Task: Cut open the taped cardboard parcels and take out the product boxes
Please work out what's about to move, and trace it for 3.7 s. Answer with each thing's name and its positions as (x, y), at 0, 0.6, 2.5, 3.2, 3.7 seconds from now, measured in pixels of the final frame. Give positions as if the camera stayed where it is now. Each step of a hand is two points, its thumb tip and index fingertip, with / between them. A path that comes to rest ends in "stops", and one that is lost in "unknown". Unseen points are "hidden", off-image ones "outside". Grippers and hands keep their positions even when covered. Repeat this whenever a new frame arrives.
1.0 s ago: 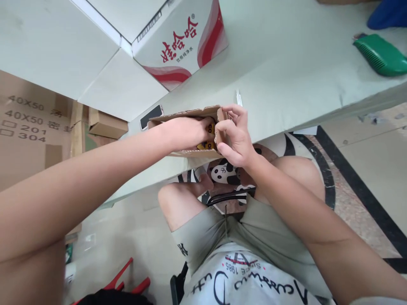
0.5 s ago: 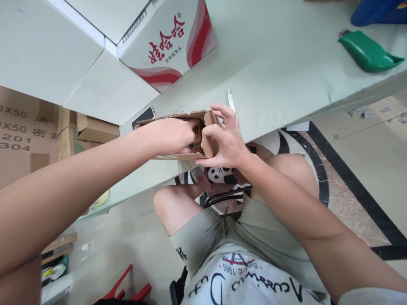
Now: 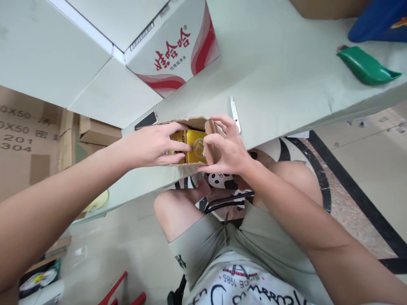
plain brown cardboard box with torn edges: (184, 141) (180, 152) (181, 116) stops
yellow product box: (191, 146) (173, 152) hidden (178, 183) (137, 165)
left hand: (181, 153)/(186, 154) (151, 166)/(161, 159) unknown
right hand: (195, 171)/(198, 144) (191, 178)/(196, 150) (192, 215)/(180, 177) (183, 202)/(186, 165) (156, 211)/(166, 167)

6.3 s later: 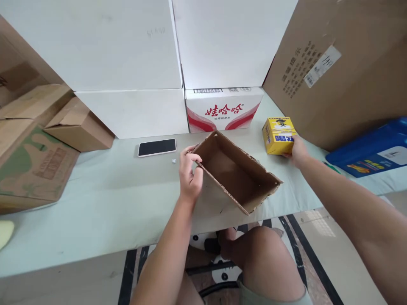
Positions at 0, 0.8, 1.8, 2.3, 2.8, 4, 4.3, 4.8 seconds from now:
plain brown cardboard box with torn edges: (235, 172) (239, 171) (238, 174) (299, 133) (275, 118) (265, 110) stops
yellow product box: (279, 136) (258, 120) (244, 119) (244, 119) hidden hidden hidden hidden
coconut-print cardboard box: (29, 165) (29, 165) (29, 165) (29, 165) (29, 165) (29, 165) (29, 165) outside
left hand: (199, 168)/(200, 165) (204, 167)/(207, 164) (197, 175)/(201, 174) (184, 169)/(177, 159) (190, 166)/(186, 156) (181, 164)/(179, 156) (149, 172)/(148, 164) unknown
right hand: (289, 135)/(286, 139) (266, 114)/(266, 116) (247, 210)/(256, 181) (289, 153)/(312, 140) (267, 135)/(295, 128) (239, 144)/(238, 135) (184, 155)/(182, 146) outside

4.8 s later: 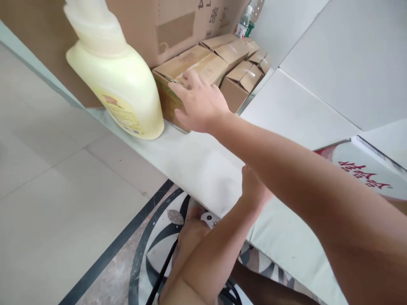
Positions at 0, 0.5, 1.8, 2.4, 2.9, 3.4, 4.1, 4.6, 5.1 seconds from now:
coconut-print cardboard box: (188, 85) (209, 96) (279, 197) (296, 241) (299, 238) stops
white utility knife: (343, 261) (343, 261) (336, 250) outside outside outside outside outside outside
right hand: (182, 105)/(174, 89) (218, 125)/(216, 119) (334, 254)/(339, 243) outside outside outside outside outside outside

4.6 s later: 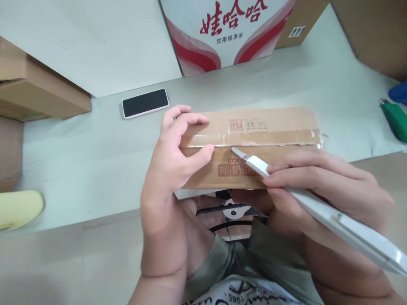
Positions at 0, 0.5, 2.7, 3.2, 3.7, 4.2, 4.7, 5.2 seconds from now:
coconut-print cardboard box: (248, 148) (250, 148) (247, 146) (246, 147) (247, 169) (247, 162) (249, 148) (249, 148)
left hand: (208, 148)/(206, 126) (208, 148)/(208, 126) (178, 124)/(178, 134) (187, 134)/(185, 133) (217, 167)/(216, 151) (207, 155)/(209, 155) (177, 161)/(175, 149) (183, 166)/(188, 152)
right hand: (268, 186)/(266, 192) (264, 198)/(267, 199) unknown

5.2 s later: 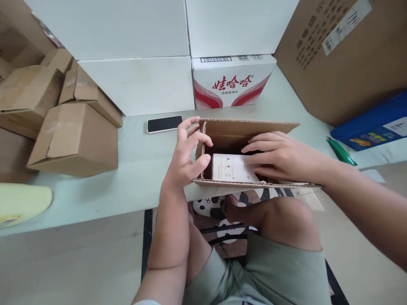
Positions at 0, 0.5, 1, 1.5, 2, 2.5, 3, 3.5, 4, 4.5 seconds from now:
coconut-print cardboard box: (245, 154) (253, 153) (246, 158) (249, 159) (249, 164) (243, 162) (244, 149) (245, 139) stops
white Super Meal box: (234, 169) (234, 169) (237, 172) (240, 174) (238, 151) (301, 109) outside outside outside (231, 40)
left hand: (211, 153)/(210, 150) (207, 155)/(206, 151) (206, 159)/(208, 154) (208, 160)/(209, 156) (208, 153)/(210, 151) (211, 150)/(210, 143) (213, 128)/(211, 129) (278, 112)/(247, 110) outside/(282, 21) (222, 25)/(217, 55)
right hand: (256, 165)/(251, 165) (291, 162)/(293, 158) (262, 176)/(258, 163) (258, 180)/(249, 161) (253, 164)/(252, 142) unknown

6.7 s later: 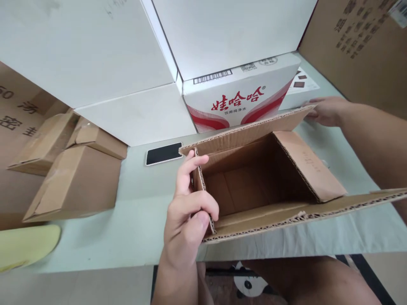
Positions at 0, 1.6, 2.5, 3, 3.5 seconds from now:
coconut-print cardboard box: (267, 182) (388, 130) (341, 78) hidden hidden
left hand: (202, 207)/(213, 224) (136, 207)/(157, 178) (164, 196)/(184, 179) (168, 191)/(187, 183) (181, 181)/(196, 175)
right hand: (301, 103)/(302, 102) outside (338, 106)/(382, 61) unknown

